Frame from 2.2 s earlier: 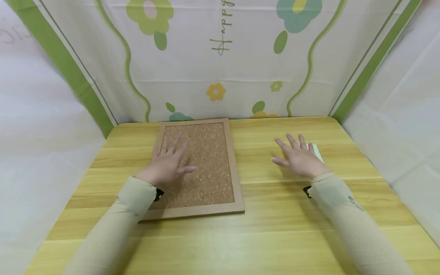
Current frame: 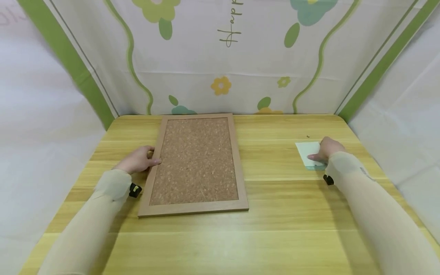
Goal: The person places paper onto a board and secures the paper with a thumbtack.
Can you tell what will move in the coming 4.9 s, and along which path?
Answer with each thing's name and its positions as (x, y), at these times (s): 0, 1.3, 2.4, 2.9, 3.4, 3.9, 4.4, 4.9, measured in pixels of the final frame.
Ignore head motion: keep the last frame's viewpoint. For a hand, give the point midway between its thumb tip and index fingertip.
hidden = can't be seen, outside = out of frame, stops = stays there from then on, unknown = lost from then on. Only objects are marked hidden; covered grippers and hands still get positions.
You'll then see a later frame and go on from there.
pale green note paper: (311, 155) (305, 143) (258, 145) (236, 155) (223, 161) (215, 166) (211, 165) (210, 159)
left hand: (157, 156) (159, 157) (201, 146) (216, 150) (211, 159) (204, 163) (200, 160) (194, 150)
right hand: (317, 155) (314, 138) (269, 144) (248, 152) (233, 158) (228, 163) (223, 161) (220, 155)

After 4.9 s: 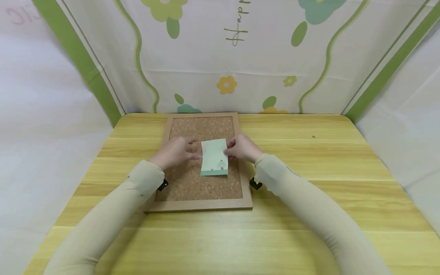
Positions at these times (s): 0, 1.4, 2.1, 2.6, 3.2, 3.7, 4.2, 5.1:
small metal thumbtack: (313, 137) (313, 137) (313, 137) (313, 137) (313, 137) (313, 136) (313, 136) (298, 131)
left hand: (199, 149) (207, 156) unknown
right hand: (225, 154) (228, 147) (295, 115) (322, 126) (322, 137) (316, 137) (316, 137) (301, 132)

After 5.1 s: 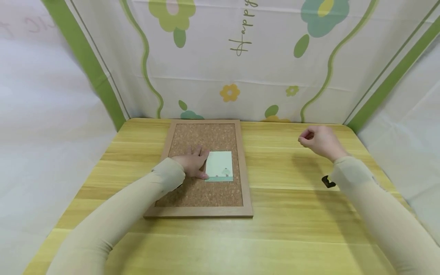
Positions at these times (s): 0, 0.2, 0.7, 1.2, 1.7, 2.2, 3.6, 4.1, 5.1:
small metal thumbtack: (299, 140) (289, 145) (266, 158) (253, 165) (239, 170) (231, 170) (225, 152) (222, 149) (219, 151)
right hand: (302, 140) (293, 146) (268, 160) (252, 168) (238, 172) (231, 173) (226, 153) (224, 151) (222, 151)

